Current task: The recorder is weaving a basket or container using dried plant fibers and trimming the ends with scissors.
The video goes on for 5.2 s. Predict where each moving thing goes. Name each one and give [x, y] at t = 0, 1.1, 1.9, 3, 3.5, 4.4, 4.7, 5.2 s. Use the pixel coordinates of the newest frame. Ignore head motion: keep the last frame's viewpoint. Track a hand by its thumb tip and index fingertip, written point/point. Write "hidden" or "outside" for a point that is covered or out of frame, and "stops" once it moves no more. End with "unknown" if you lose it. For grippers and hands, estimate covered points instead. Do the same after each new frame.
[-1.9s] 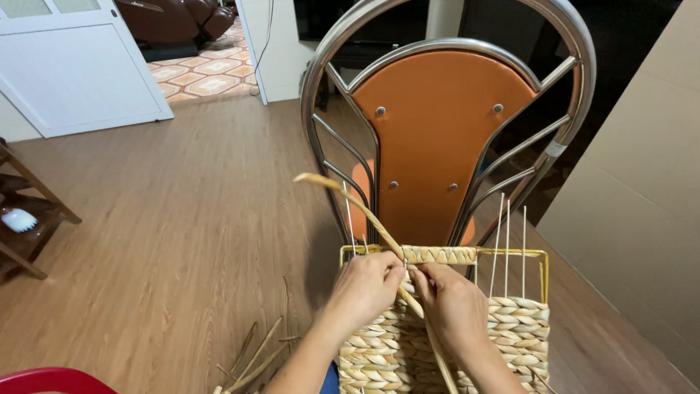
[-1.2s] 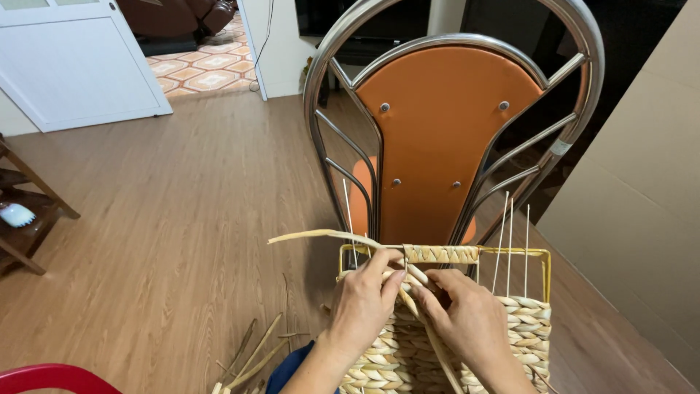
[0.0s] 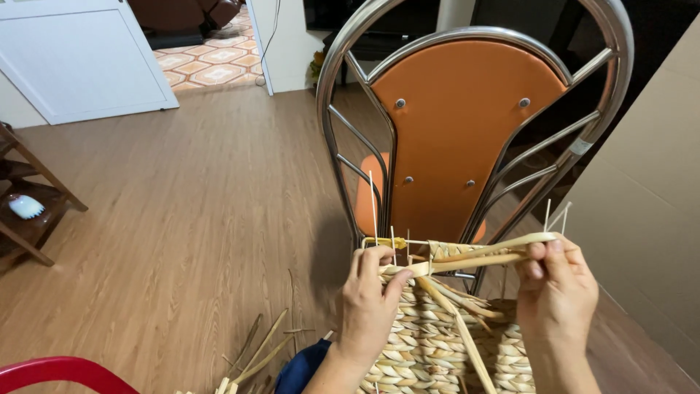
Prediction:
woven basket on a wire frame: [451, 326] [468, 335] [458, 332] stops
thick tan dried fiber strand: [509, 246] [524, 150] [309, 298] [582, 314] [581, 308] [582, 307] [588, 310] [586, 300]
long pale dried fiber strand: [468, 341] [471, 350] hidden [532, 347] [538, 321] [539, 317] [539, 314] [535, 312]
left hand: [407, 270]/[388, 253] [444, 264]/[437, 263] [416, 259]/[417, 256] [408, 263]/[399, 257] [414, 264]/[400, 257] [409, 270]/[405, 261] [412, 265]/[408, 255] [404, 260]/[395, 263]
right hand: [556, 243]/[546, 240] [497, 160]/[490, 143] [444, 284]/[441, 266] [440, 285]/[437, 284] [428, 284]/[424, 281] stops

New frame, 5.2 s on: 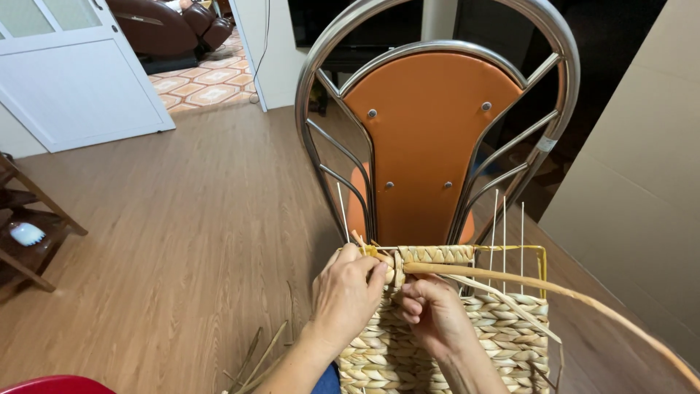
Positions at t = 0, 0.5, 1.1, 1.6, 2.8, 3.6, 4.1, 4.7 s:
thick tan dried fiber strand: [560, 290] [562, 289] [560, 289] [560, 294] [562, 281] [521, 306] [440, 328] [415, 318]
long pale dried fiber strand: [514, 305] [513, 306] [512, 311] [509, 315] [407, 272] [380, 278] [363, 305] [247, 319]
left hand: [385, 264]/[378, 267] [380, 273]/[375, 270] [377, 283]/[375, 278] [384, 253]/[370, 267] [412, 292]/[408, 286] [393, 299]/[375, 286] [376, 316]/[365, 299] [236, 326]/[233, 312]
right hand: [410, 288]/[411, 280] [410, 285]/[411, 287] [406, 286]/[408, 290] [415, 289]/[413, 286] [408, 293]/[399, 281] [426, 285]/[425, 258] [411, 300]/[392, 269] [405, 291]/[390, 265]

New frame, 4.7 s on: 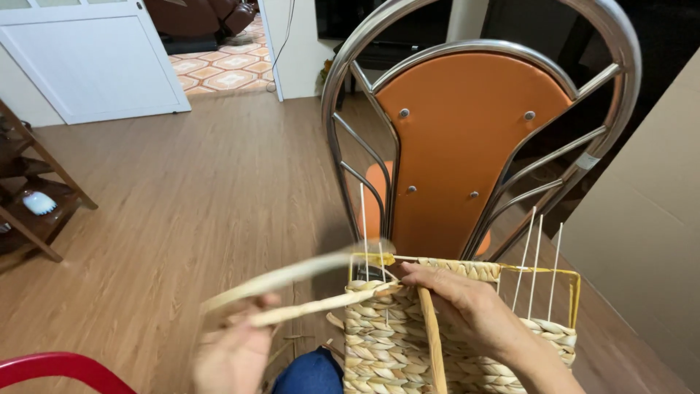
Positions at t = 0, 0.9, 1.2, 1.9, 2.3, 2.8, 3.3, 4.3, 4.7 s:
thick tan dried fiber strand: [432, 334] [438, 334] [476, 328] [296, 274] [296, 233] [371, 146] [296, 264] [282, 305] [272, 322]
long pale dried fiber strand: [257, 317] [273, 318] [223, 289] [212, 224] [423, 358] [426, 344] [429, 349] [260, 268] [207, 275]
left hand: [244, 324]/[243, 309] [417, 313]/[400, 290] [411, 295]/[405, 292] [400, 288]/[376, 271] [424, 329]/[423, 313] [406, 283]/[404, 278] [371, 279]/[359, 257] [382, 284]/[378, 274] [370, 282]/[373, 273]
right hand: [423, 303]/[409, 274] [429, 283]/[417, 267] [436, 290]/[425, 269] [422, 279]/[414, 264] [422, 274]/[416, 261] [427, 268]/[424, 255] [402, 285]/[401, 268] [414, 265]/[410, 269] [391, 287]/[390, 271]

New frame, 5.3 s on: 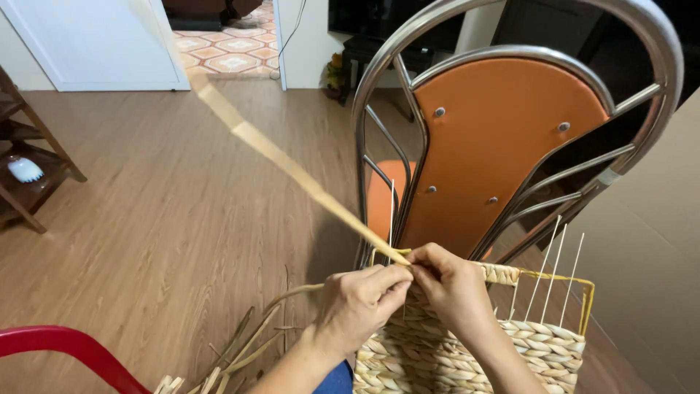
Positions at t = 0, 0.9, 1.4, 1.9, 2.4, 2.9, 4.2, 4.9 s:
thick tan dried fiber strand: [279, 300] [272, 278] [212, 286] [291, 259] [268, 288] [237, 306] [355, 334] [355, 334]
long pale dried fiber strand: [279, 159] [260, 297] [346, 223] [323, 208] [301, 192] [278, 176] [391, 133] [400, 258]
left hand: [407, 283]/[407, 274] [380, 280]/[382, 269] [375, 246]/[374, 209] [384, 282]/[395, 268] [381, 326]/[385, 275] [381, 281]/[361, 271] [369, 260]/[378, 259] [358, 254]/[363, 257]
right hand: [413, 268]/[414, 259] [406, 279]/[403, 254] [403, 266]/[403, 255] [401, 267]/[391, 256] [394, 263]/[397, 256] [386, 268]/[386, 245] [503, 315]/[489, 298] unknown

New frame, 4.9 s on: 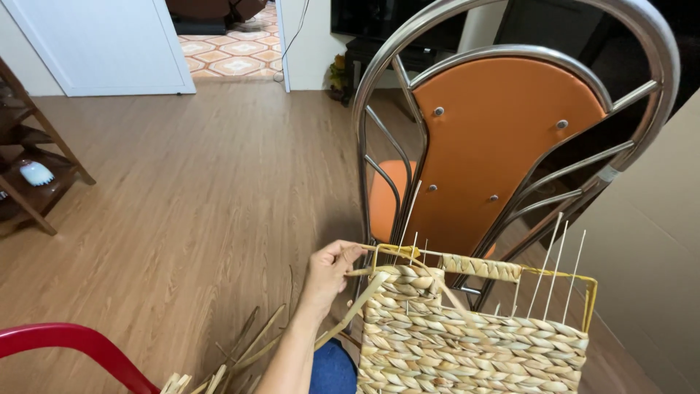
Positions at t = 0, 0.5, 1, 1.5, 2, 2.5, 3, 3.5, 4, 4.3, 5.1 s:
woven basket on a wire frame: [475, 332] [474, 330] [476, 329] [480, 333] [481, 332] [482, 338] [479, 335] [479, 338] [478, 336] [478, 333] [479, 314]
thick tan dried fiber strand: [334, 332] [334, 332] [321, 318] [282, 287] [365, 206] hidden hidden hidden [503, 303] [406, 319] [408, 282]
long pale dried fiber strand: [399, 254] [272, 224] [250, 215] [219, 162] [223, 224] [249, 214] [224, 211] [214, 284] [284, 303] [398, 316] [520, 271]
left hand: [357, 249]/[362, 253] [248, 221]/[239, 215] [343, 377]/[343, 371] [367, 271]/[370, 265] [378, 258]/[389, 254] [384, 263]/[395, 258] [369, 255]/[386, 264] [377, 260]/[387, 262] [367, 268]/[377, 248] [389, 268]/[393, 260] [397, 253]/[400, 248]

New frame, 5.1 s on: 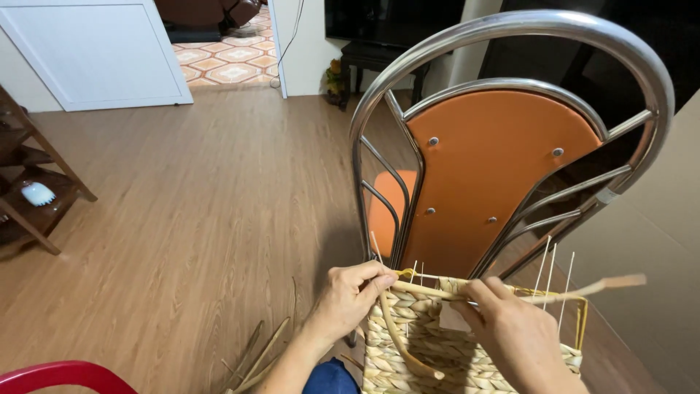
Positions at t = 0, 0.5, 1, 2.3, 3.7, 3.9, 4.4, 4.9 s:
thick tan dried fiber strand: [396, 341] [391, 321] [417, 226] [463, 291] hidden [453, 308] [450, 302] hidden
long pale dried fiber strand: [514, 299] [514, 332] hidden [427, 317] [550, 233] [560, 296] [575, 346] [563, 289]
left hand: [390, 283]/[393, 277] [384, 277]/[394, 276] [393, 274]/[396, 272] [409, 271]/[400, 264] [422, 276]/[420, 276] [424, 279]/[423, 276] [425, 280]/[423, 274] [434, 293]/[434, 285]
right hand: [456, 307]/[464, 289] [405, 363]/[389, 333] [407, 288]/[409, 282] [452, 320]/[457, 303] [432, 296]/[438, 288] [468, 290]/[473, 277] [471, 302]/[487, 299] [478, 297]/[474, 284]

